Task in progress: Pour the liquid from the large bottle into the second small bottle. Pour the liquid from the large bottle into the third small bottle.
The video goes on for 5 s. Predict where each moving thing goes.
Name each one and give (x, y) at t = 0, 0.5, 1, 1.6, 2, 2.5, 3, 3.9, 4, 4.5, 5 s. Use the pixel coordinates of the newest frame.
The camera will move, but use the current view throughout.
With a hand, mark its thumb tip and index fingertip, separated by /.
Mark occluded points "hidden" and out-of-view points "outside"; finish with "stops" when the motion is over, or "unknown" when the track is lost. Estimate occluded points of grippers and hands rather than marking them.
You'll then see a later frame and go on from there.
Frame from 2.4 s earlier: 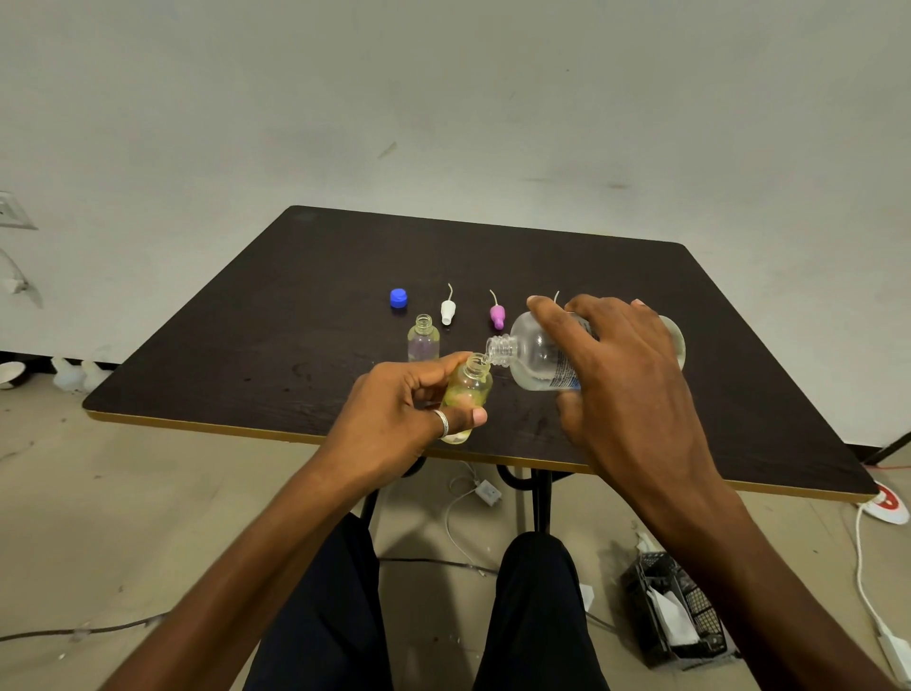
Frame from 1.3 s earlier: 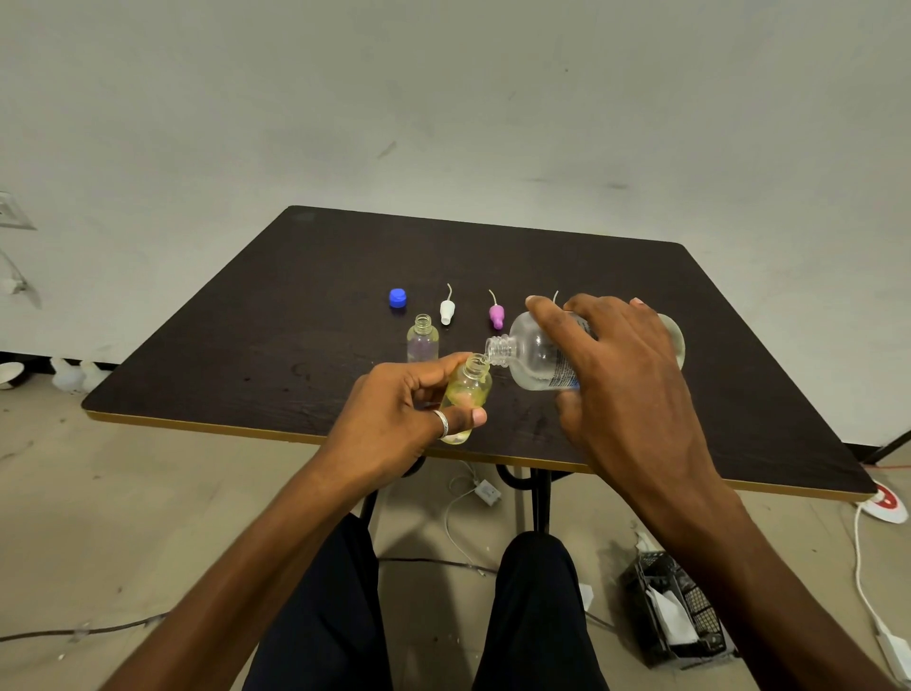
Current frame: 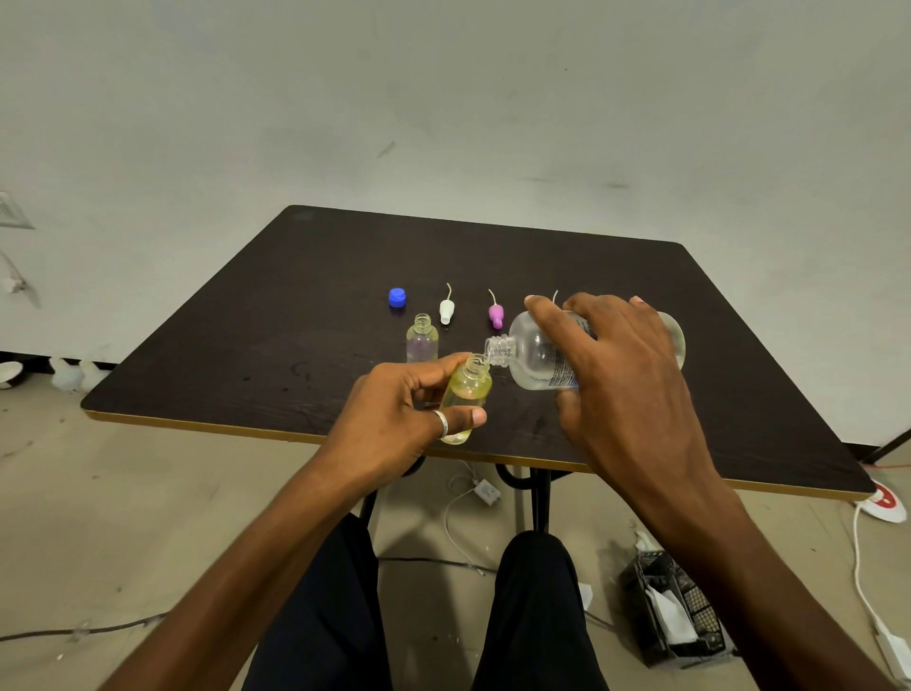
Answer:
large clear bottle with blue label: (587, 350) (587, 349) (586, 348) (584, 350) (556, 357) (594, 362) (631, 349) (636, 351) (636, 351) (655, 348) (651, 344)
small yellow-tinted bottle: (465, 398) (466, 398) (465, 397) (469, 395) (470, 376) (495, 347) (500, 351) stops
small clear bottle with pinkish base: hidden hidden hidden hidden hidden hidden (591, 353) (591, 353) (590, 348) (604, 331) (597, 333)
left hand: (479, 416)/(478, 358) (479, 416)/(478, 357) (480, 416)/(481, 360) (486, 410)/(485, 357) (488, 393)/(479, 337) (510, 356)/(502, 321) (514, 359)/(497, 328) (583, 362)/(571, 323) (583, 353)/(577, 334) (600, 336)/(587, 329) (595, 329)/(571, 304)
right hand: (557, 390)/(545, 307) (560, 389)/(546, 305) (561, 390)/(546, 304) (558, 392)/(546, 302) (518, 397)/(548, 308) (557, 368)/(599, 307) (591, 351)/(639, 295) (600, 350)/(642, 293) (599, 352)/(643, 295) (617, 348)/(662, 292) (609, 349)/(656, 287)

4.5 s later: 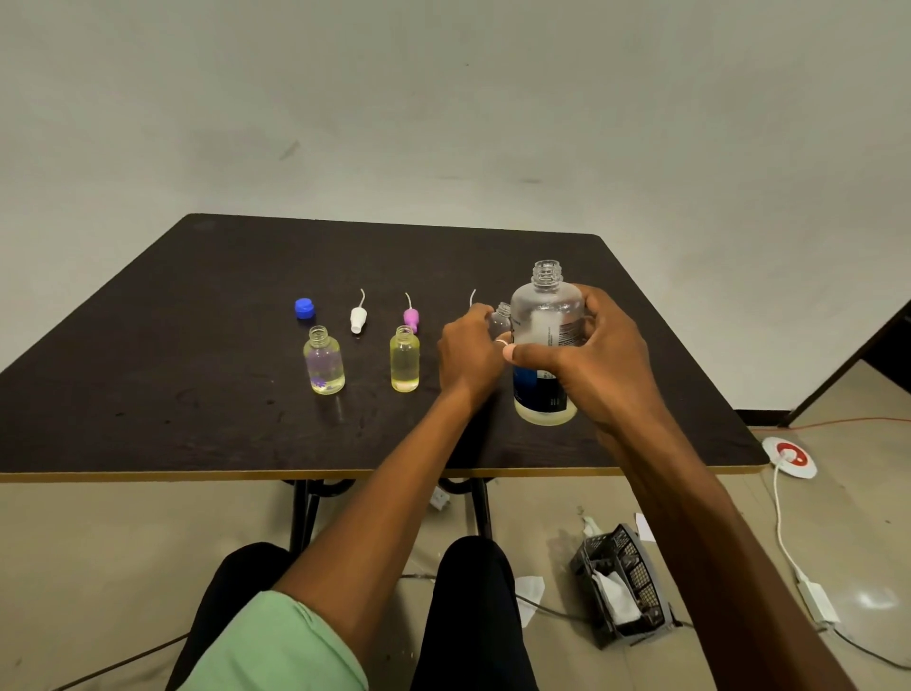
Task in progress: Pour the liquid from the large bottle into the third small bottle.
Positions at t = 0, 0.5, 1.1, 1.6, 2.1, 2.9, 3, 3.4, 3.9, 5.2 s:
large clear bottle with blue label: (545, 346) (537, 343) (469, 365) (465, 355) (468, 356) (480, 352) (479, 352) (485, 350) stops
small clear bottle with pinkish base: (497, 332) (464, 338) (309, 408) (291, 411) (296, 413) (302, 415) (303, 416) (302, 418) (288, 425) (298, 426)
left hand: (508, 334)/(497, 328) (490, 330)/(468, 306) (380, 405)/(357, 338) (379, 408)/(358, 342) (379, 412)/(360, 347) (381, 415)/(361, 350) (381, 415)/(364, 352) (384, 418)/(365, 355) stops
right hand: (507, 349)/(549, 288) (496, 351)/(537, 284) (431, 397)/(457, 302) (437, 400)/(447, 293) (444, 401)/(445, 298) (446, 392)/(438, 292) (446, 391)/(438, 293) (454, 395)/(443, 296) (460, 391)/(440, 295) (468, 394)/(439, 302)

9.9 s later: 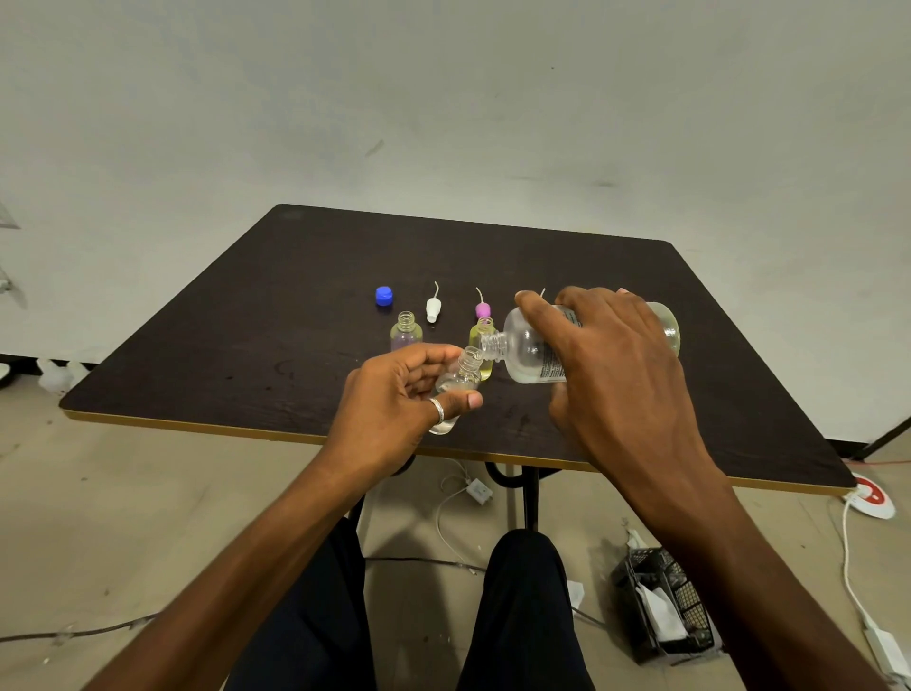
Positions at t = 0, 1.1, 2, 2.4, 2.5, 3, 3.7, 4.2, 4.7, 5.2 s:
large clear bottle with blue label: (578, 341) (576, 341) (576, 340) (576, 340) (576, 340) (575, 341) (559, 357) (627, 341) (645, 355) (632, 355)
small clear bottle with pinkish base: (455, 389) (454, 391) (456, 392) (458, 392) (458, 392) (458, 393) (460, 388) (513, 367) (557, 339) (552, 346)
left hand: (481, 406)/(467, 349) (479, 405)/(466, 349) (480, 407)/(464, 355) (481, 408)/(461, 358) (483, 408)/(462, 358) (483, 409)/(463, 359) (482, 401)/(463, 352) (535, 372)/(517, 333) (571, 340)/(552, 317) (564, 348)/(545, 327)
right hand: (557, 391)/(535, 298) (554, 396)/(534, 300) (551, 398)/(533, 300) (553, 396)/(535, 300) (554, 396)/(535, 301) (555, 395)/(534, 300) (532, 392)/(532, 295) (592, 346)/(637, 286) (610, 355)/(669, 316) (602, 353)/(663, 315)

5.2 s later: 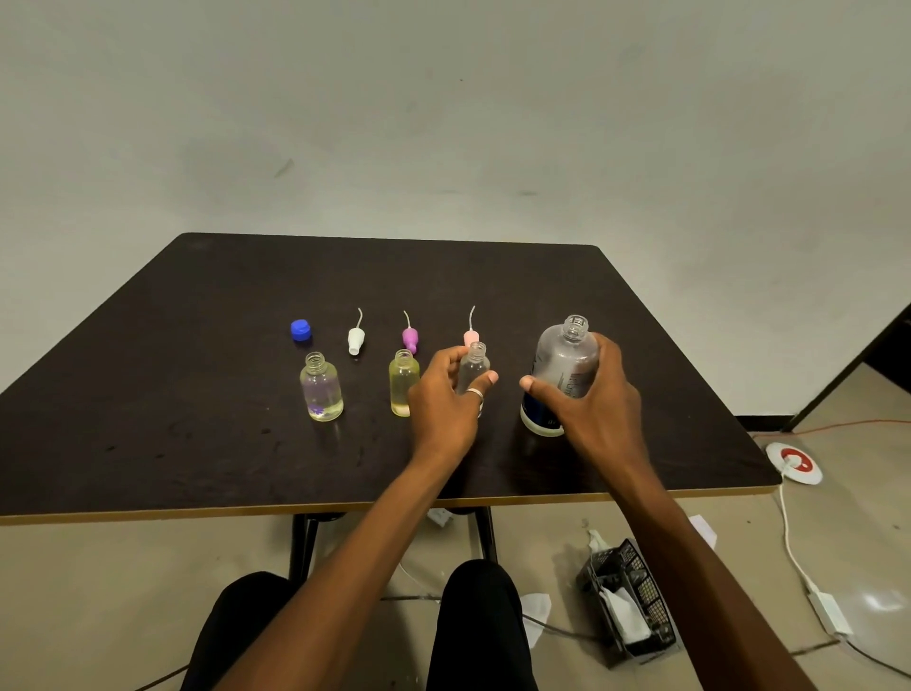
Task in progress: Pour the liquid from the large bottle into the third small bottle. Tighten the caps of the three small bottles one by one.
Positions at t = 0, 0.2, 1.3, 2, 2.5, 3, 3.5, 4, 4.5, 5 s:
large clear bottle with blue label: (558, 378) (555, 375) (531, 356) stops
small clear bottle with pinkish base: (473, 378) (472, 376) (448, 369) stops
white spray cap with tube: (356, 338) (356, 338) (356, 338) (356, 338) (350, 343) (341, 350) (345, 319) (330, 267) (315, 317) (314, 352)
left hand: (491, 374)/(471, 353) (490, 373)/(466, 351) (490, 389)/(446, 350) (343, 388)/(300, 355) (356, 396)/(304, 351) (347, 396)/(319, 360) stops
right hand: (526, 379)/(585, 332) (523, 379)/(582, 335) (515, 375)/(597, 322) (383, 295)/(386, 290) (340, 339)/(341, 329) (342, 348)/(348, 339) (348, 317)/(347, 305) (332, 273)/(311, 263) (320, 321)/(297, 315) (322, 350)/(295, 352)

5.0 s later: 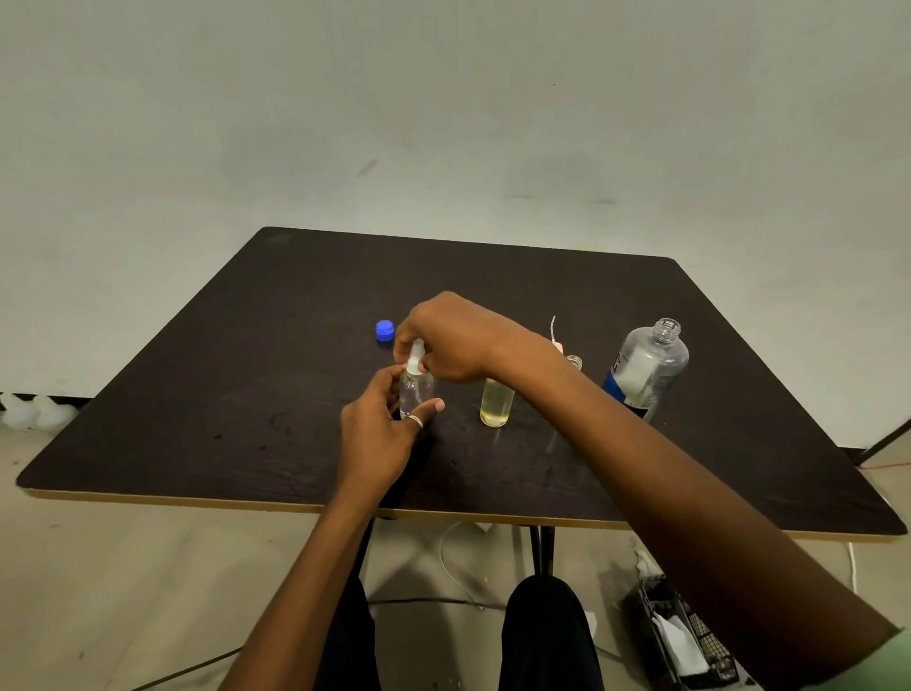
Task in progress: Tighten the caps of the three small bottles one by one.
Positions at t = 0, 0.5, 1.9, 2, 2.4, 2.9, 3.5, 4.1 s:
left hand: (439, 403)/(410, 366) (438, 403)/(409, 365) (441, 403)/(414, 370) (438, 404)/(413, 370) (432, 407)/(414, 373) (429, 408)/(412, 369) (415, 414)/(411, 376) (414, 414)/(411, 378)
right hand: (426, 356)/(399, 356) (406, 359)/(411, 348) (394, 357)/(426, 342) (388, 355)/(428, 344) (406, 374)/(408, 357) (408, 375)/(405, 356) (403, 370)/(412, 348) (400, 369)/(415, 352)

